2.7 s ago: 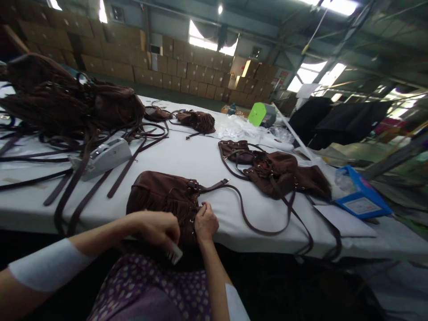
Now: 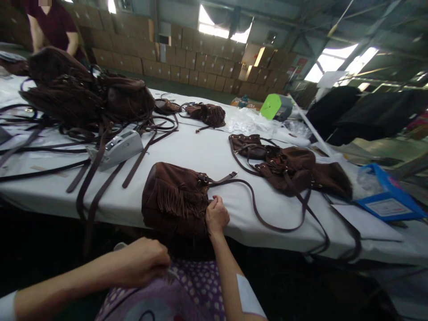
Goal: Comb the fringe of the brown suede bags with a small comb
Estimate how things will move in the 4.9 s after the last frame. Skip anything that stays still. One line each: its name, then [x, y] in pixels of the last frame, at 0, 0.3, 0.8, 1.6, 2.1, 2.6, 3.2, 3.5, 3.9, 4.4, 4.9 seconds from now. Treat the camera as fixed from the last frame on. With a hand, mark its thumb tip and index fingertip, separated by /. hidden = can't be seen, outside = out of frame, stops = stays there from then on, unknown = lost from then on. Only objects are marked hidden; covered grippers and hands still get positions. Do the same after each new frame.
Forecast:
brown suede fringed bag: [177, 199] [181, 191] [181, 176] [180, 179] [181, 183] [178, 189] [177, 203] [178, 203] [177, 202] [179, 203] [180, 206]
small pale comb: [175, 205] [176, 197] [199, 189] [208, 184] [184, 213] [178, 214] [168, 248] [161, 271] [161, 216] [173, 247] [156, 278]
left hand: [168, 257]/[164, 266] [175, 196]/[175, 198] [197, 189]/[198, 191] [207, 187]/[207, 188] [183, 210]/[184, 214] [176, 217]/[174, 223] unknown
right hand: [216, 199]/[214, 196] [218, 191]/[214, 189] [216, 189]/[212, 187] stops

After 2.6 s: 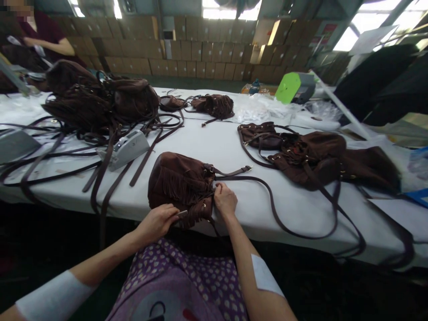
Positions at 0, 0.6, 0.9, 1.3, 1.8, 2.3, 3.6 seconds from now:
brown suede fringed bag: [181, 187] [181, 201] [181, 202] [181, 200] [182, 201] [185, 204] [151, 218]
small pale comb: [181, 213] [167, 248] [158, 272] [161, 215] [178, 246] [158, 276] [136, 297]
right hand: [220, 186]/[217, 185] [219, 186]/[217, 185] [219, 186]/[217, 185] [220, 186]/[217, 185] [219, 186]/[217, 185] [220, 187]/[217, 185] [149, 285]/[149, 292]

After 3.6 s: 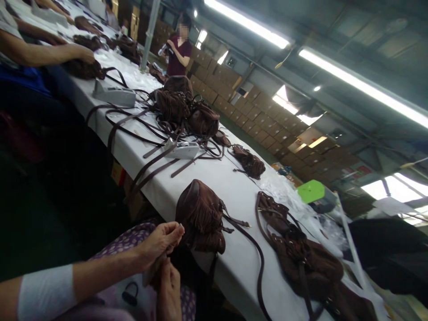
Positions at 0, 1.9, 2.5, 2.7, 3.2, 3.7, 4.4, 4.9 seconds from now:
brown suede fringed bag: [201, 217] [209, 213] [213, 218] [212, 220] [215, 222] stops
small pale comb: [159, 261] hidden [192, 248] [185, 246] [201, 236] [192, 249] [200, 246] [197, 256]
left hand: [185, 227]/[177, 239] [203, 192]/[202, 196] [205, 196]/[205, 199] [205, 197]/[205, 200] [212, 203]/[210, 202] [207, 205]/[206, 207] [200, 209]/[191, 215] [207, 196]/[199, 206]

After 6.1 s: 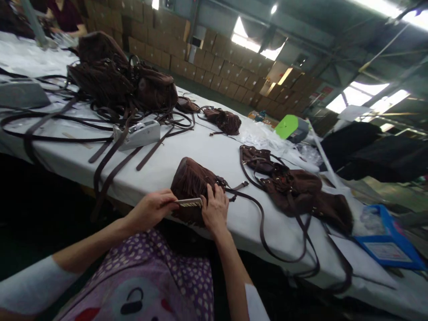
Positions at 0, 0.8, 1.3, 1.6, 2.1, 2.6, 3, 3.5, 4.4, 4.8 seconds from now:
small pale comb: [186, 203] [171, 223] [186, 210] [183, 211] [183, 217] [178, 224] [173, 238] [168, 246] [172, 247] [168, 236]
left hand: [178, 205]/[180, 208] [164, 220]/[166, 223] [177, 207]/[179, 210] [176, 209]/[177, 210] [176, 213]/[176, 214] [172, 221]/[172, 223] [163, 232]/[166, 237] [156, 235]/[157, 242] [167, 235]/[168, 240] [159, 236]/[163, 241]

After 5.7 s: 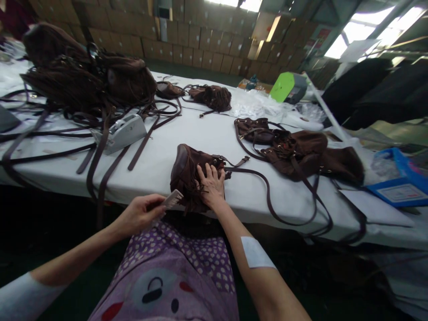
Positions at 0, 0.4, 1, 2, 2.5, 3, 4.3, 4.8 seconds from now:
brown suede fringed bag: [194, 177] [188, 193] [187, 187] [192, 179] [192, 175] [192, 180] [193, 180] [193, 190]
small pale comb: [170, 201] [158, 188] [179, 182] [199, 217] [208, 189] [200, 224] [196, 200] [193, 254]
left hand: [167, 208]/[171, 207] [163, 179]/[166, 175] [176, 184]/[177, 183] [187, 215]/[189, 217] [201, 203]/[202, 198] [195, 216]/[197, 211] [184, 207]/[187, 206] [176, 251]/[180, 252]
right hand: [197, 180]/[198, 166] [182, 238]/[168, 225] [209, 180]/[210, 170] [216, 172]/[214, 166] [219, 171]/[216, 166] [218, 171]/[215, 168] [218, 171]/[215, 168] [214, 172]/[211, 169]

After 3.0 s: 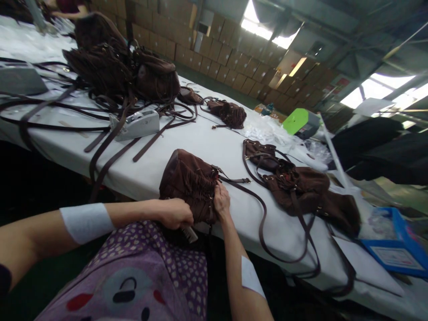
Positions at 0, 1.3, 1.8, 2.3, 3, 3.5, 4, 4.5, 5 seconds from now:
brown suede fringed bag: [190, 186] [192, 187] [189, 196] [189, 195] [194, 183] [198, 187] stops
small pale comb: [189, 233] [190, 208] [173, 262] [168, 248] [175, 267] [187, 177] [185, 208] [184, 237] [209, 209]
left hand: [186, 223]/[188, 219] [176, 211]/[180, 211] [157, 255]/[162, 257] [154, 245]/[159, 247] [161, 255]/[166, 261] [178, 180]/[180, 182] unknown
right hand: [218, 185]/[215, 180] [218, 184]/[215, 180] [214, 184]/[212, 181] [215, 180]/[216, 174] [194, 175]/[194, 166] [197, 178]/[200, 172] [205, 179]/[203, 176] [218, 180]/[213, 178] [232, 185]/[224, 179]

